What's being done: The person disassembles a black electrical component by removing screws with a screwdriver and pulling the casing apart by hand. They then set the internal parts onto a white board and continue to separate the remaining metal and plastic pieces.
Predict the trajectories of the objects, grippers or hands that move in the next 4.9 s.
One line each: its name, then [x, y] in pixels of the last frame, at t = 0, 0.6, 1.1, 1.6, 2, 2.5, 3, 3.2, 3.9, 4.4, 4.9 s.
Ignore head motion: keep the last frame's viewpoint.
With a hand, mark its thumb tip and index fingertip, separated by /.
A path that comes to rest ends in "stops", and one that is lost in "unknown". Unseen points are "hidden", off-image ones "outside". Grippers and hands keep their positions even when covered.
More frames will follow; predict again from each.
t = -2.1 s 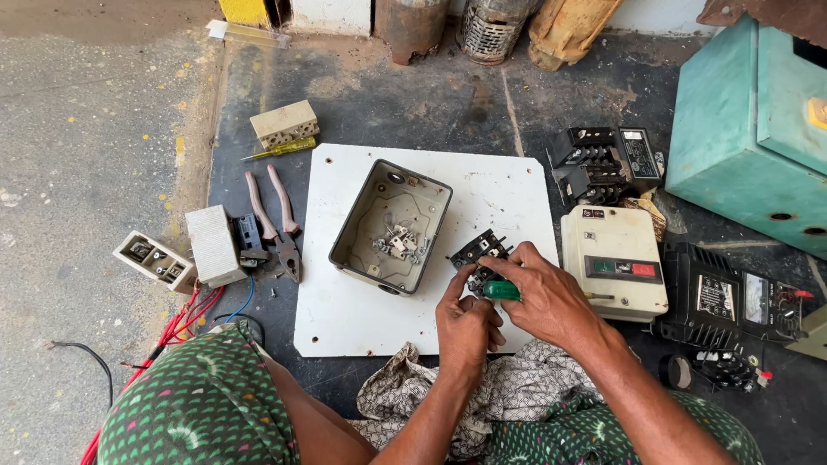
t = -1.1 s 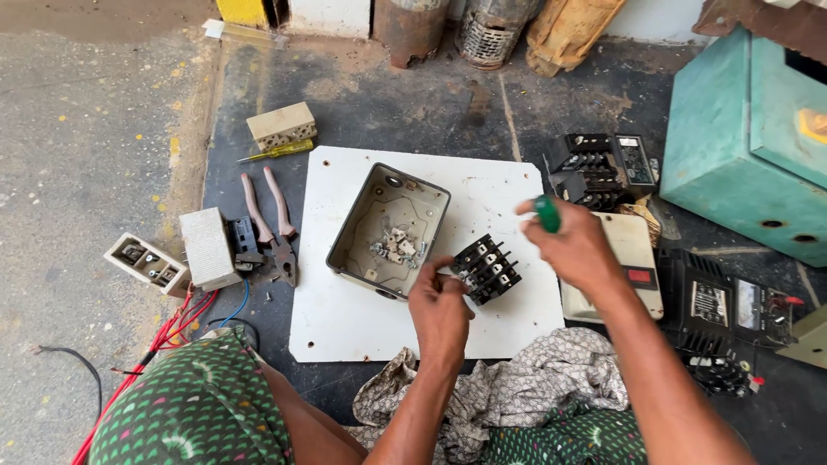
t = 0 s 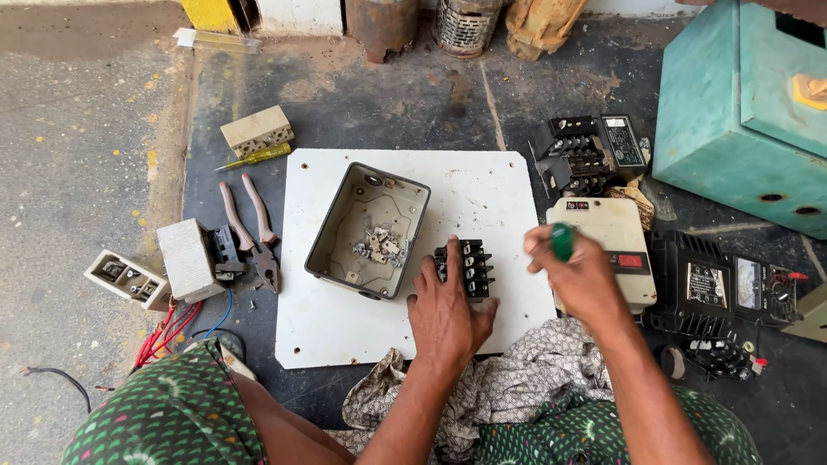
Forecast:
black electrical contactor: [465, 269] [478, 272] [471, 240] [474, 237] [466, 228] [461, 224] [459, 228] [458, 226] [454, 226] [448, 216] [446, 213]
green-handled screwdriver with yellow shaft: [561, 242] [562, 301] [516, 309] [525, 316] [521, 314] [506, 318] [501, 318] [502, 319] [494, 317] [484, 303] [484, 301]
open grey metal box holding small parts: [368, 231] [368, 231] [368, 231] [364, 226] [362, 223] [351, 219] stops
left hand: [492, 307]/[448, 239] [481, 294]/[459, 243] [461, 231]/[436, 210] [469, 271]/[446, 200] [467, 250]/[447, 188] [456, 257]/[447, 190] [458, 261]/[446, 193] [457, 259]/[447, 194] [444, 259]/[445, 195] [439, 239]/[433, 184] [443, 237]/[433, 183]
right hand: [527, 247]/[526, 247] [577, 306]/[566, 294] [523, 327]/[519, 309] [534, 338]/[536, 322] [528, 334]/[526, 319] [514, 338]/[512, 320] [504, 343]/[506, 317] [504, 346]/[508, 317] [507, 327]/[493, 310] [491, 318]/[491, 299] [499, 312]/[482, 304]

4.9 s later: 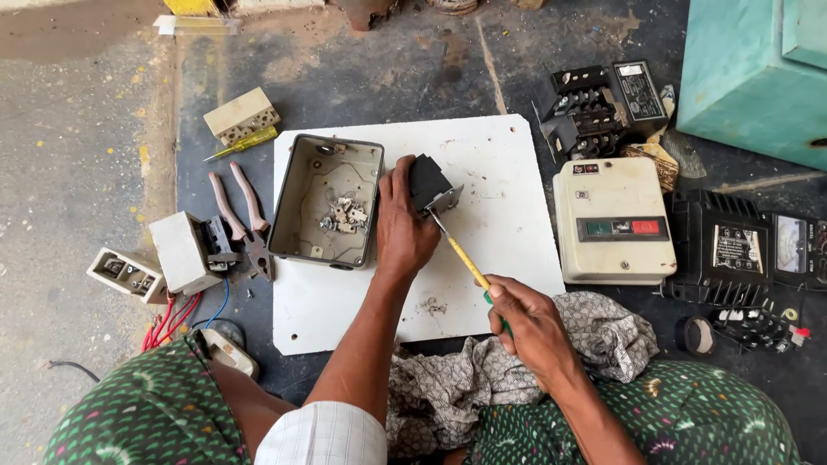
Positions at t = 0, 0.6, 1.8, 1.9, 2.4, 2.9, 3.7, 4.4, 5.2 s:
green-handled screwdriver with yellow shaft: [478, 276] [474, 274] [482, 274] [491, 271] [483, 274] [482, 271] [483, 273] [480, 274] [495, 261]
left hand: [430, 212]/[412, 155] [426, 211]/[412, 155] [440, 209]/[409, 152] [440, 210]/[409, 154] [443, 206]/[409, 151] [443, 207]/[409, 153] [440, 209]/[408, 154] [440, 206]/[409, 152] [451, 203]/[413, 150]
right hand: [492, 288]/[478, 280] [486, 290]/[471, 279] [490, 287]/[493, 289] [490, 290]/[508, 278] [493, 288]/[496, 295] [502, 281]/[495, 290] [500, 283]/[501, 292] [492, 288]/[501, 281] [504, 274]/[499, 290]

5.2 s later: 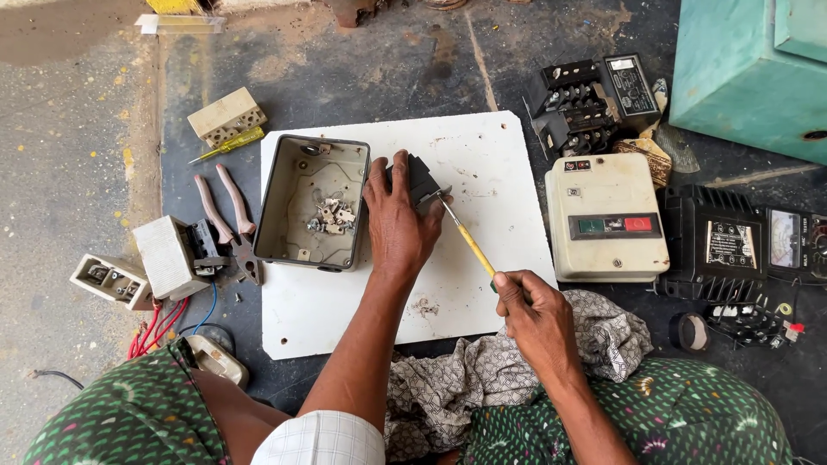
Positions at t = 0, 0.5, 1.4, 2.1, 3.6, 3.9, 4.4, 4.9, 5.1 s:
right hand: [495, 277]/[491, 292] [498, 275]/[484, 296] [488, 278]/[498, 253] [499, 273]/[509, 269] [496, 275]/[520, 264] [496, 274]/[517, 268] [496, 272]/[517, 265] [495, 276]/[519, 266] [500, 271]/[508, 274]

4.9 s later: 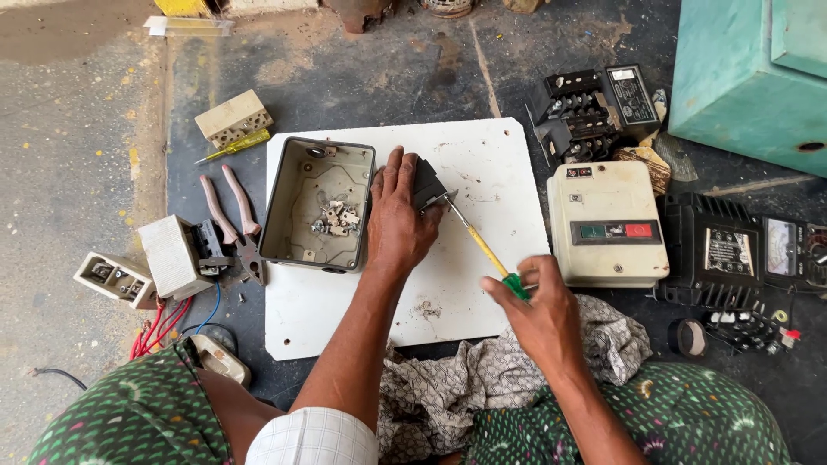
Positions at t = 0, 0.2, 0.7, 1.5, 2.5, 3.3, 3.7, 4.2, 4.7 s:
black electrical contactor: [424, 186] [425, 189] [420, 194] [406, 188] [408, 186] [415, 190] stops
green-handled screwdriver with yellow shaft: [494, 258] [495, 260] [479, 258] hidden hidden hidden hidden hidden [506, 288]
left hand: [439, 209]/[410, 153] [436, 220]/[419, 155] [423, 232]/[413, 229] [409, 209]/[420, 218] [401, 214]/[383, 195] [406, 226]/[386, 169] stops
right hand: [495, 279]/[519, 269] [501, 274]/[508, 277] [480, 260]/[486, 246] [443, 197]/[437, 209] [444, 196]/[439, 206] [443, 200]/[442, 204] [445, 199]/[446, 203] [444, 205]/[445, 207] [479, 216]/[482, 212]

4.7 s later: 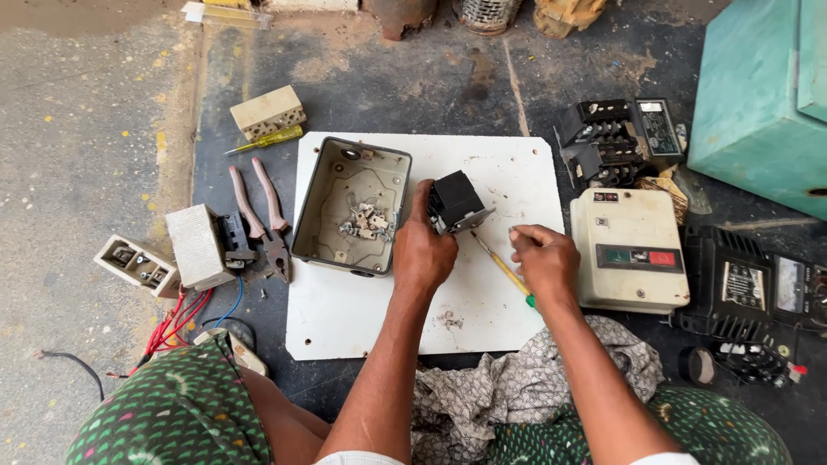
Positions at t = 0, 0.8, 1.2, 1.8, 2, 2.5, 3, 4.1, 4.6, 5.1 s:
right hand: [511, 236]/[512, 231] [488, 238]/[485, 240] [468, 234]/[467, 238] [468, 235]/[470, 236] [470, 239]/[470, 237] [470, 235]/[471, 233] [468, 233]/[471, 233] [469, 230]/[469, 249] [469, 231]/[466, 242] [469, 230]/[467, 240]

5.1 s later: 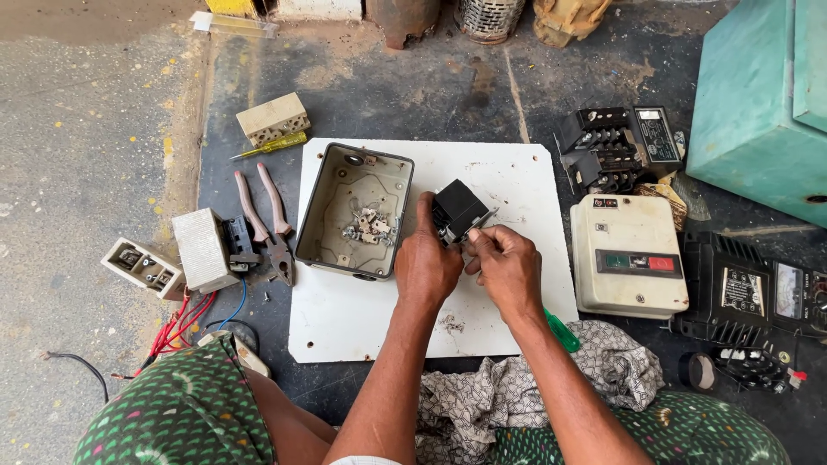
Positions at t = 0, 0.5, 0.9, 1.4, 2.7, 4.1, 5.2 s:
black electrical contactor: [460, 211] [459, 211] [459, 211] [459, 212] [463, 212] [454, 226] [458, 195]
green-handled screwdriver with yellow shaft: [547, 316] [547, 316] [547, 316] [547, 316] [524, 290] [551, 265] [530, 283]
left hand: [452, 247]/[424, 193] [451, 248]/[423, 193] [451, 247]/[423, 193] [450, 249]/[421, 193] [461, 233]/[462, 199] [458, 248]/[446, 195] [464, 225]/[439, 167]
right hand: [470, 233]/[468, 243] [470, 237]/[470, 241] [471, 234]/[469, 242] [466, 237]/[467, 242] [519, 311]/[530, 302] [535, 284]/[529, 281] [511, 304]/[510, 291]

